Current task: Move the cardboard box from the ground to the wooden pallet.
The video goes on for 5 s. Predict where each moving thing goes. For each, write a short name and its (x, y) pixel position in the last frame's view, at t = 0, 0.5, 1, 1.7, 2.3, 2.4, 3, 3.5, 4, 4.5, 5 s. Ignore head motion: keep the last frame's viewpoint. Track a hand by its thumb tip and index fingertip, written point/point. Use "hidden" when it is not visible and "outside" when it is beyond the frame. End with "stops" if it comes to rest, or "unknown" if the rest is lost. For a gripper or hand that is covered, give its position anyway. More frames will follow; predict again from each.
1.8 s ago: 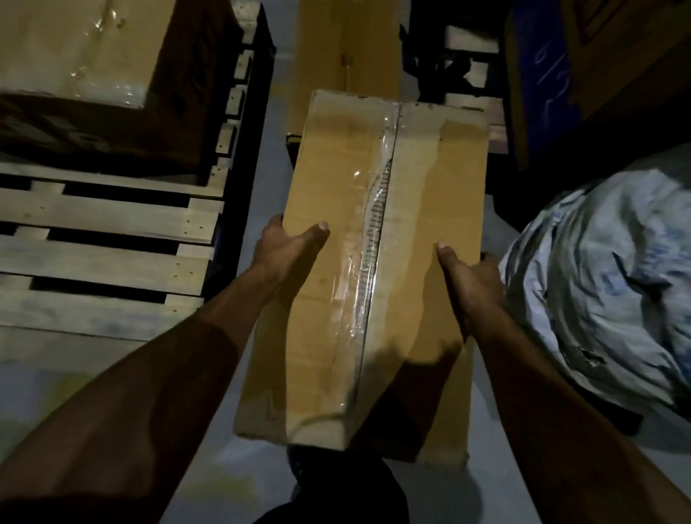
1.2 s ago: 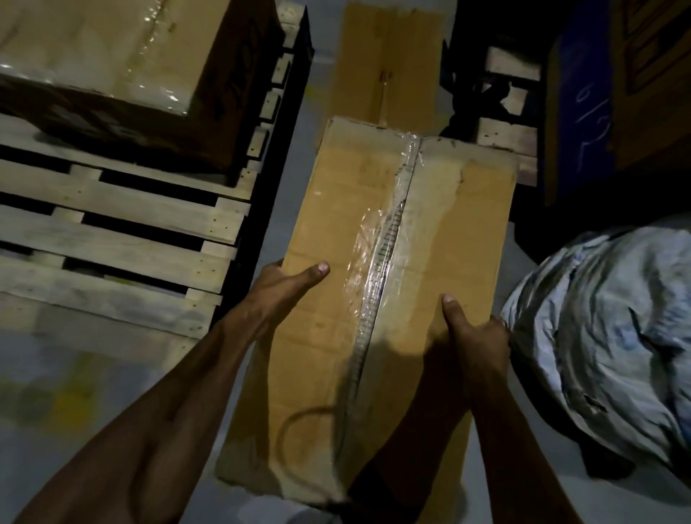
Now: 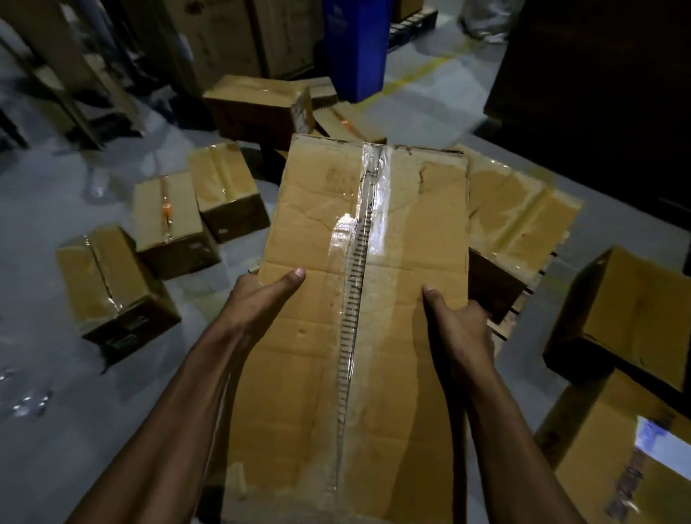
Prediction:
cardboard box with clear tape: (352, 319) (295, 203) (296, 141) (346, 86) (363, 76) (366, 81) (381, 142) (398, 161) (400, 169) (401, 160) (400, 159)
left hand: (303, 268)/(299, 272) (240, 131)/(243, 146) (255, 62)/(257, 73) outside/(328, 11) (350, 3)/(348, 18) (353, 10)/(350, 28) (371, 105)/(368, 108) (384, 128)/(381, 132) (384, 145)/(381, 143) (364, 160)/(360, 159) (356, 167)/(354, 164)
right hand: (429, 279)/(442, 300) (334, 134)/(353, 166) (328, 86)/(344, 110) (393, 30)/(400, 51) (400, 31)/(406, 42) (400, 38)/(406, 51) (406, 127)/(411, 136) (419, 146)/(429, 159) (409, 168)/(427, 167) (387, 188)/(404, 177) (372, 190)/(398, 184)

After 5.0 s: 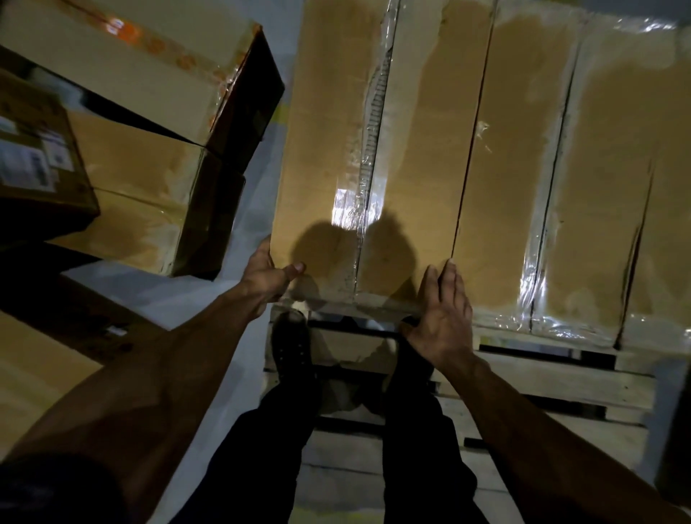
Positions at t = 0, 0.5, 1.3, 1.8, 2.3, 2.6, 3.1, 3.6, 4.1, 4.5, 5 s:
cardboard box with clear tape: (373, 140) (375, 135) (376, 135) (376, 148) (379, 163) stops
left hand: (302, 263)/(281, 235) (302, 266)/(283, 238) (300, 265)/(280, 237) (302, 264)/(282, 236) (268, 324)/(257, 298) (192, 513)/(181, 457) outside outside outside (19, 488)/(27, 486) (54, 457)/(45, 470)
right hand: (393, 324)/(437, 263) (394, 309)/(435, 264) (427, 327)/(434, 267) (435, 319)/(436, 268) (335, 340)/(356, 316) (321, 523)/(351, 469) outside outside outside (63, 417)/(94, 385) (76, 383)/(106, 352)

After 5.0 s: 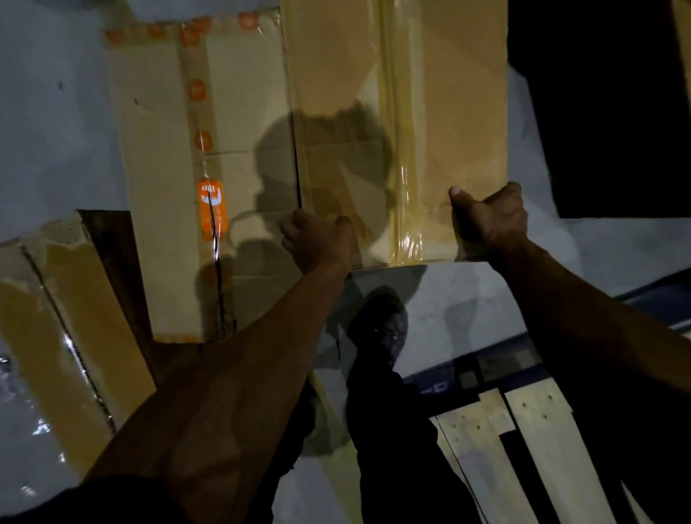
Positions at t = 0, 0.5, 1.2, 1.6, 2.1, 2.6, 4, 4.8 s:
cardboard box with yellowish tape: (399, 119) (461, 142) (452, 172) (477, 201) outside hidden hidden outside
left hand: (337, 220)/(300, 214) (363, 255)/(321, 240) (402, 165)/(384, 168) (401, 192)/(372, 207) unknown
right hand: (458, 185)/(498, 187) (474, 272)/(509, 283) (518, 183)/(542, 202) (571, 234)/(587, 261) outside unknown

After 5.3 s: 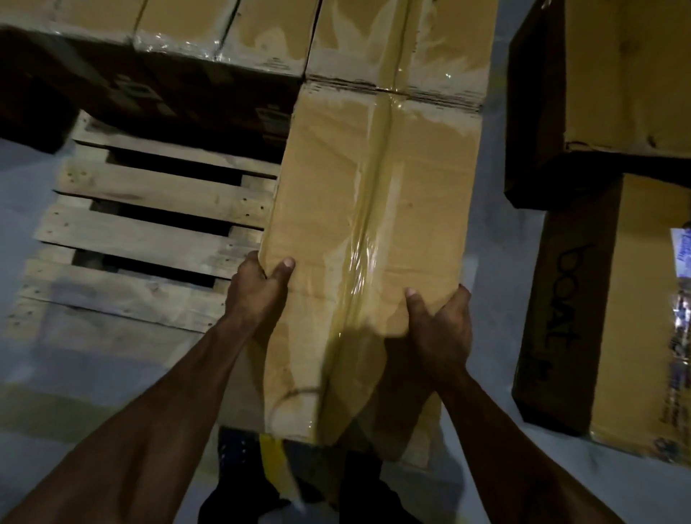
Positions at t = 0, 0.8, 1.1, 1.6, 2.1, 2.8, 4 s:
cardboard box with yellowish tape: (367, 259) (371, 233) (374, 235) (375, 232) (381, 235) (368, 265) (368, 265)
left hand: (293, 255)/(275, 261) (275, 386)/(247, 332) (252, 441)/(234, 373) (237, 420)/(238, 368) (240, 421)/(240, 370) outside/(171, 462) unknown
right hand: (410, 285)/(452, 280) (381, 405)/(424, 361) (357, 461)/(415, 398) (386, 453)/(415, 398) (393, 452)/(414, 397) outside/(362, 511) unknown

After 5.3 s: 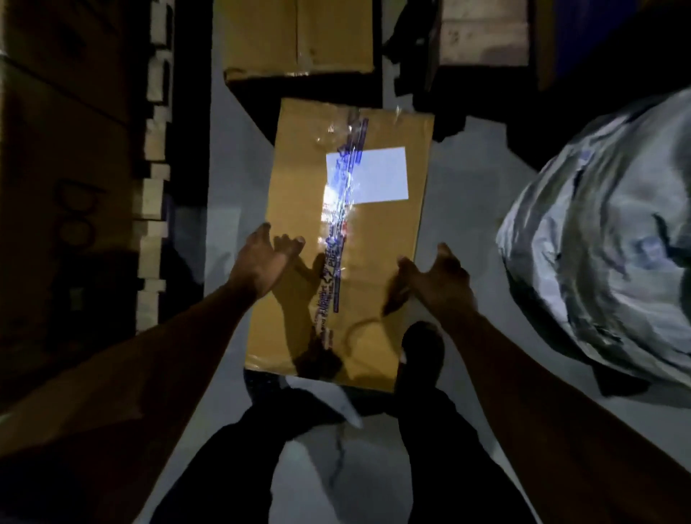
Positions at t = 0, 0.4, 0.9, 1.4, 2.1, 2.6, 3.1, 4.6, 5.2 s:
cardboard box with Flipkart tape and white label: (337, 243) (338, 234) (341, 236) (286, 276) hidden hidden hidden outside outside
left hand: (305, 232)/(266, 221) (304, 231)/(261, 227) (295, 244)/(282, 247) (163, 246)/(145, 291) unknown
right hand: (398, 254)/(442, 243) (388, 247)/(418, 243) (378, 248)/(421, 247) (364, 230)/(424, 236) unknown

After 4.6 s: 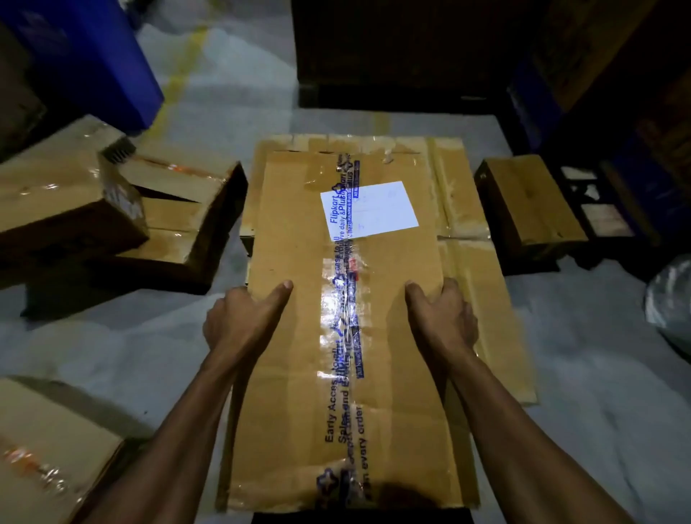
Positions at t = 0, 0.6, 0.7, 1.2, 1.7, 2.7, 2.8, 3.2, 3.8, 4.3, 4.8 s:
cardboard box with Flipkart tape and white label: (348, 319) (355, 355) (356, 357) (368, 331) (368, 323) (372, 302) (372, 303) (385, 282) stops
left hand: (284, 275)/(262, 312) (318, 307)/(304, 328) (323, 308)/(310, 328) (339, 313)/(327, 317) (344, 317)/(316, 303) (343, 408)/(331, 364) (344, 409)/(331, 365) (309, 441)/(293, 420) outside (6, 430)/(1, 427) outside
right hand: (415, 278)/(436, 283) (396, 315)/(416, 320) (397, 315)/(416, 318) (399, 320)/(421, 308) (399, 335)/(414, 316) (414, 407)/(417, 370) (415, 399)/(416, 369) (375, 440)/(382, 418) (204, 516)/(221, 470) (100, 374)/(122, 347) (27, 258)/(55, 243)

